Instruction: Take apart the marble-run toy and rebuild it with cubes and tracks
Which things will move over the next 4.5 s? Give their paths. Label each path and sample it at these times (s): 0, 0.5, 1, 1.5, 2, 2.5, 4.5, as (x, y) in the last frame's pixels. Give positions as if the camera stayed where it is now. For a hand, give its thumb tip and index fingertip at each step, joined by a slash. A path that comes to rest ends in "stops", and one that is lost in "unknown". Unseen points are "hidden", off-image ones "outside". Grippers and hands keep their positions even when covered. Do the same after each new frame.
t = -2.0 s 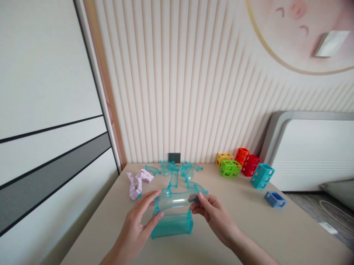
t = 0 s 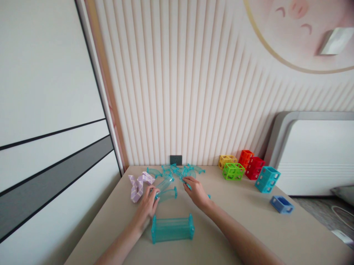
straight teal track: (195, 169) (194, 170) (193, 170) (199, 172) (184, 181) (175, 203) (173, 223)
left hand: (156, 197)/(160, 192) (156, 197)/(160, 189) (156, 193)/(160, 186) (157, 192)/(160, 186) (167, 191)/(166, 174) (155, 212)/(155, 194) (151, 234)/(151, 213)
right hand: (184, 184)/(180, 181) (191, 170)/(190, 173) (201, 168)/(200, 170) (214, 174)/(213, 176) (205, 183)/(202, 184) (194, 207)/(192, 209) (192, 240)/(191, 206)

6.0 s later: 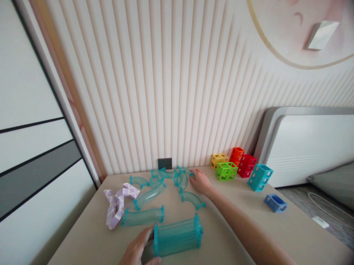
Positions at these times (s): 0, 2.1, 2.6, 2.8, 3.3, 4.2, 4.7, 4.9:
stack of straight teal tracks: (178, 238) (184, 234) (206, 182) (208, 181) (205, 181) stops
curved teal track: (186, 172) (176, 176) stops
left hand: (152, 259)/(158, 227) (164, 251)/(166, 230) (193, 191)/(194, 180) (197, 188)/(197, 179) (193, 189)/(194, 180) (181, 189)/(185, 183) (182, 194)/(187, 190) (176, 215)/(186, 210)
right hand: (192, 177)/(189, 172) (206, 243)/(200, 226) (219, 192)/(220, 191) (221, 190)/(220, 188) (218, 188)/(217, 188) (205, 207)/(202, 192) (202, 205)/(202, 191) (201, 204)/(201, 190)

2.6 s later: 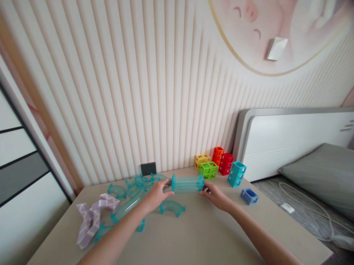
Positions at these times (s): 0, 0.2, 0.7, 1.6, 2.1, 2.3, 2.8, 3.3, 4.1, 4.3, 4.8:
stack of straight teal tracks: (187, 184) (189, 182) (187, 183) (186, 183) (186, 183) (186, 183) (183, 178) (180, 169) (178, 167) stops
curved teal track: (173, 206) (173, 206) (173, 206) (173, 206) (173, 206) (173, 206) (173, 206) (173, 206) (173, 206) (173, 206) (148, 222)
left hand: (174, 194)/(175, 182) (178, 191)/(179, 182) (176, 192)/(176, 183) (164, 193)/(169, 186) (164, 198)/(169, 193) (155, 221)/(166, 214) (141, 241)/(154, 234) (141, 242)/(154, 234) (143, 240)/(155, 234) (143, 233)/(152, 222) (138, 229)/(149, 211)
right hand: (200, 192)/(200, 191) (202, 190)/(202, 188) (200, 189)/(199, 188) (186, 208)/(184, 194) (183, 207)/(184, 193) (182, 206)/(183, 192) (177, 196)/(181, 184) (174, 184)/(179, 175) (176, 183)/(180, 174) (176, 189)/(174, 186) (161, 224)/(152, 214)

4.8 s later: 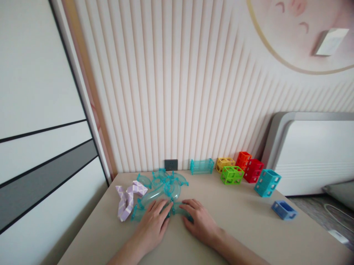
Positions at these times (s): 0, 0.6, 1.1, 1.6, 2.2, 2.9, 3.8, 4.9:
curved teal track: (181, 210) (186, 211) (181, 222) (187, 227) (189, 222) (178, 206) (175, 208) (174, 206)
curved teal track: (181, 179) (181, 179) (181, 179) (189, 186) (190, 186) (189, 185) (174, 202) (174, 199)
left hand: (165, 217)/(175, 203) (171, 224)/(176, 200) (183, 246)/(181, 214) (175, 238)/(184, 218) (179, 232)/(185, 213) (172, 215)/(171, 198) (171, 210)/(165, 194) (168, 208)/(162, 195)
right hand: (186, 217)/(177, 206) (192, 210)/(183, 209) (190, 222)/(180, 221) (196, 197)/(189, 191) (196, 194)/(193, 187) (198, 198)/(195, 188) (187, 215)/(182, 203) (183, 211)/(185, 193)

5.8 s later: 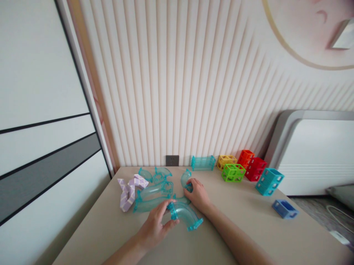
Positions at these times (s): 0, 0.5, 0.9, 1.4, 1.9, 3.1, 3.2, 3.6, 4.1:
curved teal track: (186, 215) (186, 215) (187, 218) (186, 222) (178, 212) (174, 223) (174, 224) (174, 220) (176, 217)
curved teal track: (186, 211) (186, 211) (187, 213) (186, 218) (178, 209) hidden hidden hidden hidden
curved teal track: (185, 179) (182, 175) (181, 173) (187, 178) (180, 200) (181, 211) (181, 211) (179, 213) (178, 210)
left hand: (176, 220)/(175, 203) (176, 220)/(175, 203) (177, 223)/(177, 205) (176, 228)/(175, 209) (175, 217)/(174, 204) (175, 227)/(175, 214) (176, 228)/(176, 215) (174, 225)/(174, 212) (173, 225)/(172, 216)
right hand: (186, 189)/(186, 186) (187, 189)/(182, 181) (189, 189)/(179, 178) (194, 194)/(189, 185) (182, 214)/(177, 206) (181, 226)/(173, 221) (180, 227)/(173, 222) (183, 225)/(173, 217) (181, 219)/(175, 206)

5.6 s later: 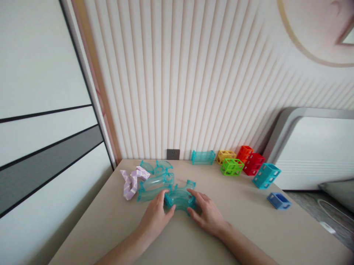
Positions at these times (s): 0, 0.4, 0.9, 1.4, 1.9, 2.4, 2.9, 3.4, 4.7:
left hand: (171, 204)/(170, 192) (172, 205)/(169, 190) (171, 201)/(168, 185) (173, 205)/(173, 191) (172, 206)/(173, 191) (171, 208)/(171, 186) (170, 206)/(165, 185) stops
right hand: (190, 209)/(187, 191) (191, 207)/(188, 191) (190, 206)/(188, 191) (191, 208)/(187, 192) (191, 207)/(187, 192) (189, 208)/(187, 192) (190, 210)/(190, 184) (190, 204)/(190, 188) (188, 208)/(192, 201)

